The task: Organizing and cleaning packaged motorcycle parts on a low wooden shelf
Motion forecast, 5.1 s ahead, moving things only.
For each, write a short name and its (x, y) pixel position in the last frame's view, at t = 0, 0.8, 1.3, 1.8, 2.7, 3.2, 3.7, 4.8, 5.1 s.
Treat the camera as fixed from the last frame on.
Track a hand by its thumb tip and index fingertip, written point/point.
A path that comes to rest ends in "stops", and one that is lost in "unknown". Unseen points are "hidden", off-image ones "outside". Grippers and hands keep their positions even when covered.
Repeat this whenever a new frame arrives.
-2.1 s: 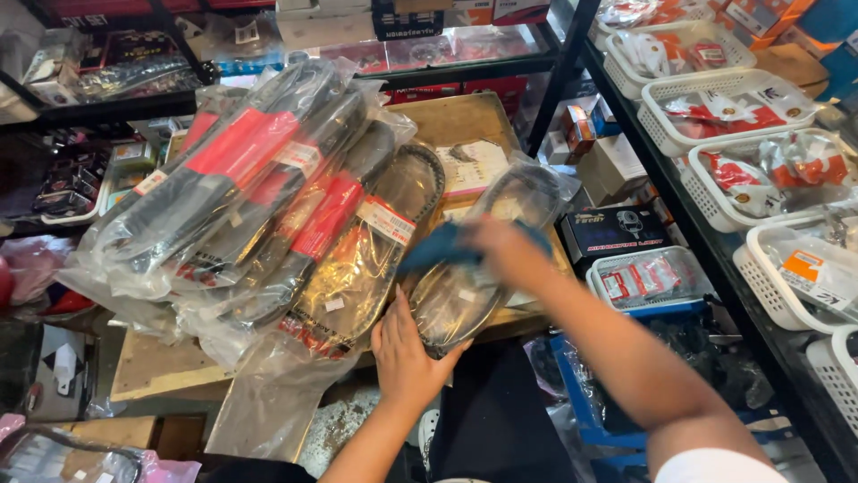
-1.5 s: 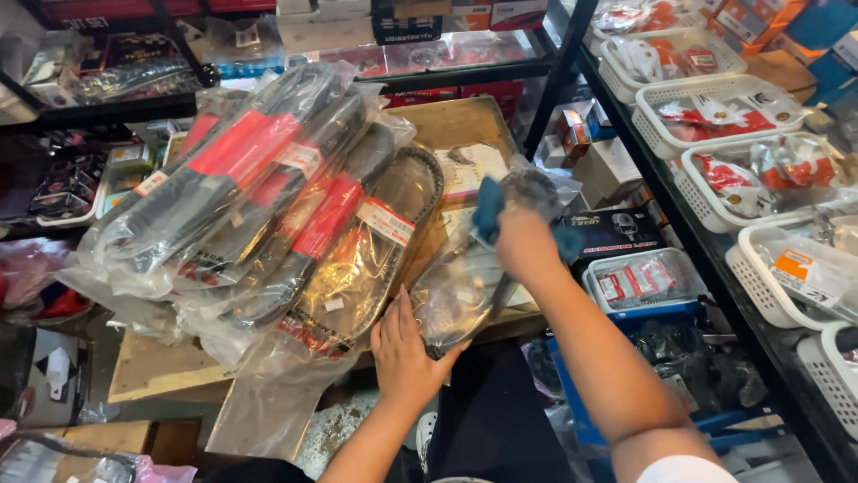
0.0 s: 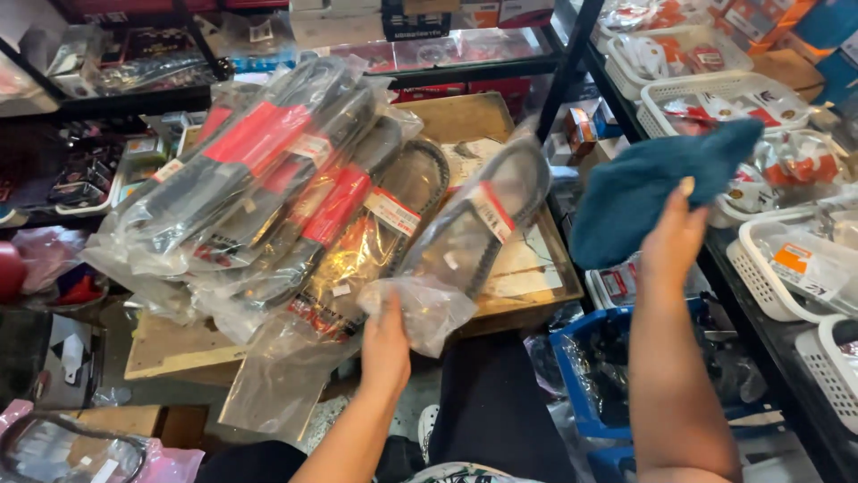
teal cleaning cloth: (650, 188) (471, 184) (442, 268) (478, 183) (427, 244) (484, 151) (476, 157) (493, 249) (488, 253)
bagged drive belt with white label: (463, 241) (423, 257) (428, 242) (424, 268) (431, 249) (436, 254) (441, 253) (468, 262) (446, 265)
left hand: (397, 299)/(409, 304) (389, 325)/(399, 325) (392, 319)/(389, 306) (402, 321)/(396, 311) (407, 317)/(401, 307) (408, 320)/(403, 311) (402, 326)/(409, 325) (423, 347)/(434, 311) (405, 361)/(416, 320)
right hand: (671, 182)/(677, 174) (474, 195)/(459, 171) (399, 307)/(389, 273) (489, 196)/(489, 182) (422, 260)/(395, 249) (494, 149)/(498, 133) (494, 154)/(493, 147) (521, 272)/(500, 251) (452, 260)/(428, 243)

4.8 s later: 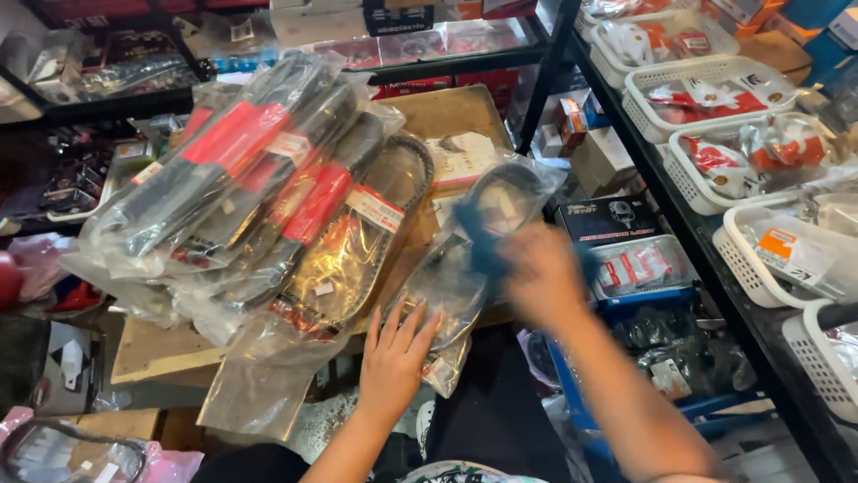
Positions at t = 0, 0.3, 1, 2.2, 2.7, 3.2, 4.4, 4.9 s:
teal cleaning cloth: (496, 248) (493, 252) (488, 192) hidden hidden (521, 227) (592, 279) (462, 350)
bagged drive belt with white label: (469, 262) (447, 264) (439, 271) outside outside outside stops
bagged drive belt with red sleeve: (217, 156) (217, 156) (217, 156) (217, 156) (217, 156) (217, 156) (369, 269) (467, 293)
left hand: (422, 346)/(434, 310) (404, 359)/(416, 318) (411, 352)/(420, 316) outside outside outside (315, 396)/(268, 336) (408, 408)/(361, 339)
right hand: (524, 273)/(503, 251) (455, 259)/(431, 241) (473, 178)/(480, 173) unknown

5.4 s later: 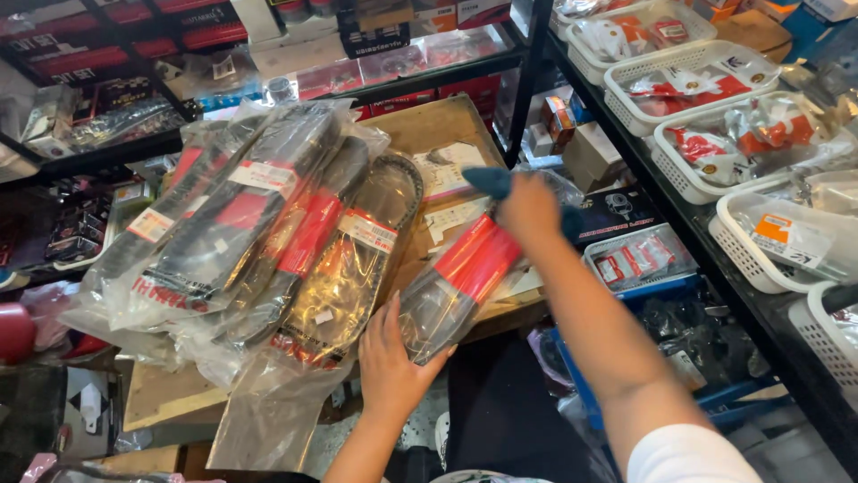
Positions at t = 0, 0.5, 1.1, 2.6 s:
teal cleaning cloth: (509, 195) (489, 209) (604, 182) (476, 308)
bagged drive belt with red sleeve: (476, 262) (477, 263) (495, 253) (499, 270)
left hand: (449, 351)/(393, 298) (452, 348)/(399, 298) (428, 343)/(418, 316) (424, 363)/(420, 356)
right hand: (507, 204)/(512, 186) (503, 230)/(493, 204) (612, 189)/(632, 176) (468, 338)/(447, 313)

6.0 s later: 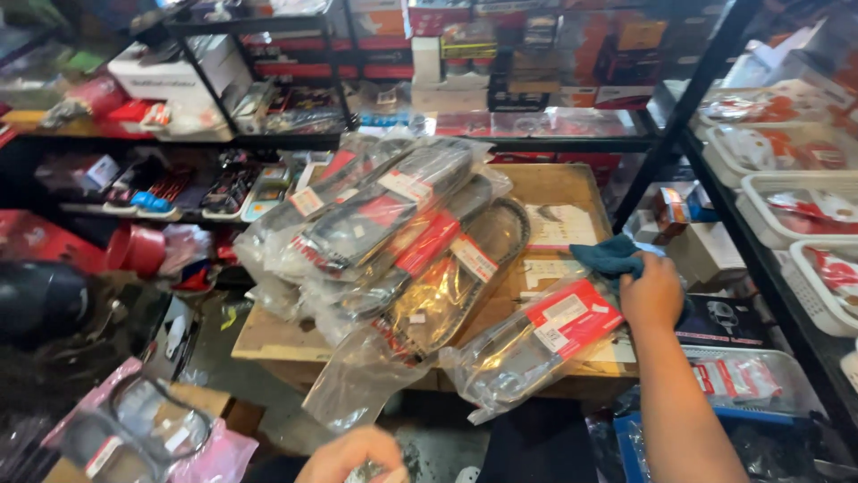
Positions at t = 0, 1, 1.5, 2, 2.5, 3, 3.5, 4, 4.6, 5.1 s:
teal cleaning cloth: (614, 258) (614, 262) (566, 317) (623, 288) (538, 363) (616, 260) (543, 330) (555, 280) (553, 255) (633, 262)
bagged drive belt with red sleeve: (563, 326) (549, 323) (546, 307) (555, 339) (566, 338) (540, 334) (531, 308) (470, 312) (497, 307) (559, 313)
left hand: (395, 480)/(390, 472) (482, 330)/(482, 318) (475, 385)/(450, 312) (480, 399)/(464, 325) (486, 408)/(462, 335) (475, 401)/(468, 343) (466, 395)/(439, 320) (445, 396)/(414, 328) (458, 385)/(427, 312) (502, 373)/(474, 295)
right hand: (629, 276)/(638, 259) (621, 279)/(635, 263) (508, 319)/(506, 300) (634, 317)/(637, 292) (476, 368)/(482, 346) (622, 277)/(634, 263) (464, 336)/(468, 323) (513, 260)/(508, 241) (546, 264)/(553, 242) (609, 275)/(624, 273)

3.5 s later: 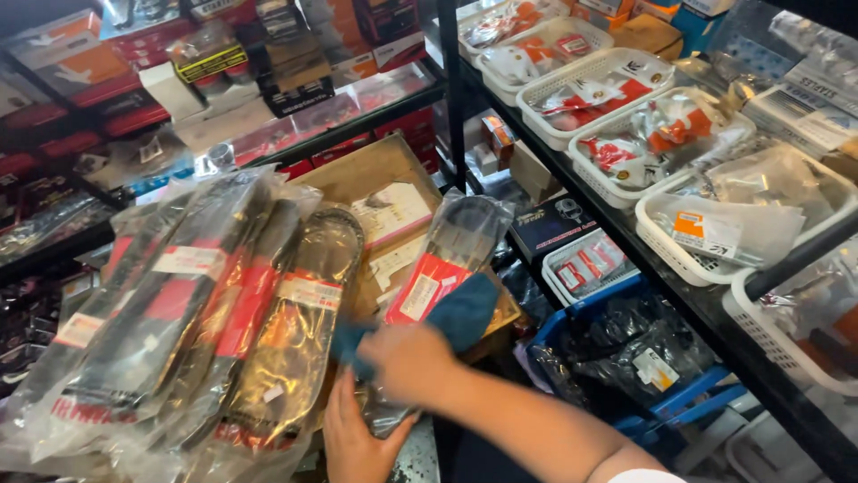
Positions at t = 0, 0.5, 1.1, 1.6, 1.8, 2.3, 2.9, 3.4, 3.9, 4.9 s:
teal cleaning cloth: (442, 319) (430, 264) (415, 244) (480, 213) (467, 292) (460, 238) (494, 223) (511, 201) (466, 332) (429, 271)
bagged drive belt with red sleeve: (429, 295) (381, 333) (401, 313) (453, 284) (464, 275) (455, 286) (465, 287) (463, 281) (473, 282) (446, 283)
left hand: (414, 420)/(348, 374) (398, 434)/(329, 397) (403, 415)/(334, 374) (433, 378)/(366, 329) (436, 375)/(366, 328) (430, 377)/(361, 333) (430, 378)/(366, 327) (428, 374)/(366, 323) (424, 375)/(371, 327) (433, 374)/(375, 338)
right hand: (380, 372)/(376, 358) (385, 270)/(370, 256) (415, 256)/(409, 233) (468, 235)/(479, 225) (439, 324)/(424, 295) (468, 256)/(467, 235) (503, 249)/(502, 237) (515, 212)/(524, 207) (427, 363)/(415, 343) (454, 279)/(444, 269)

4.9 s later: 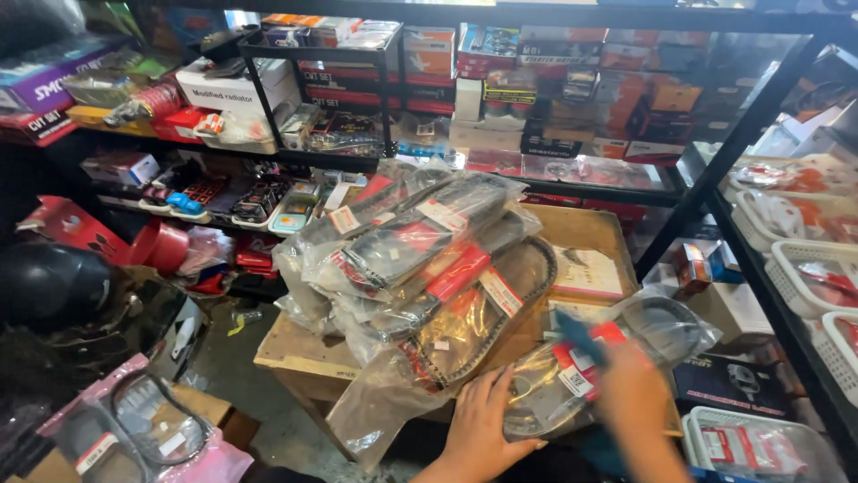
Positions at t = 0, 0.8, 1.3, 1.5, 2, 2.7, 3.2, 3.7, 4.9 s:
teal cleaning cloth: (587, 343) (510, 354) (612, 317) (511, 387) (646, 321) (536, 347) (601, 315) (619, 310) (631, 320)
bagged drive belt with red sleeve: (590, 365) (589, 341) (579, 359) (597, 356) (587, 355) (594, 343) (580, 354) (585, 356) (593, 362)
left hand: (542, 442)/(510, 367) (524, 425)/(489, 361) (530, 441)/(502, 364) (493, 423)/(485, 354) (531, 443)/(491, 355) (533, 435)/(485, 353) (536, 439)/(491, 356) (533, 438)/(493, 356) (535, 440)/(501, 356)
right hand: (610, 369)/(603, 352) (529, 388)/(533, 371) (611, 353)/(612, 341) (492, 411)/(502, 398) (644, 329)/(661, 310) (551, 379)/(552, 353) (599, 349)/(598, 346) (624, 338)/(632, 320) (623, 351)/(630, 346)

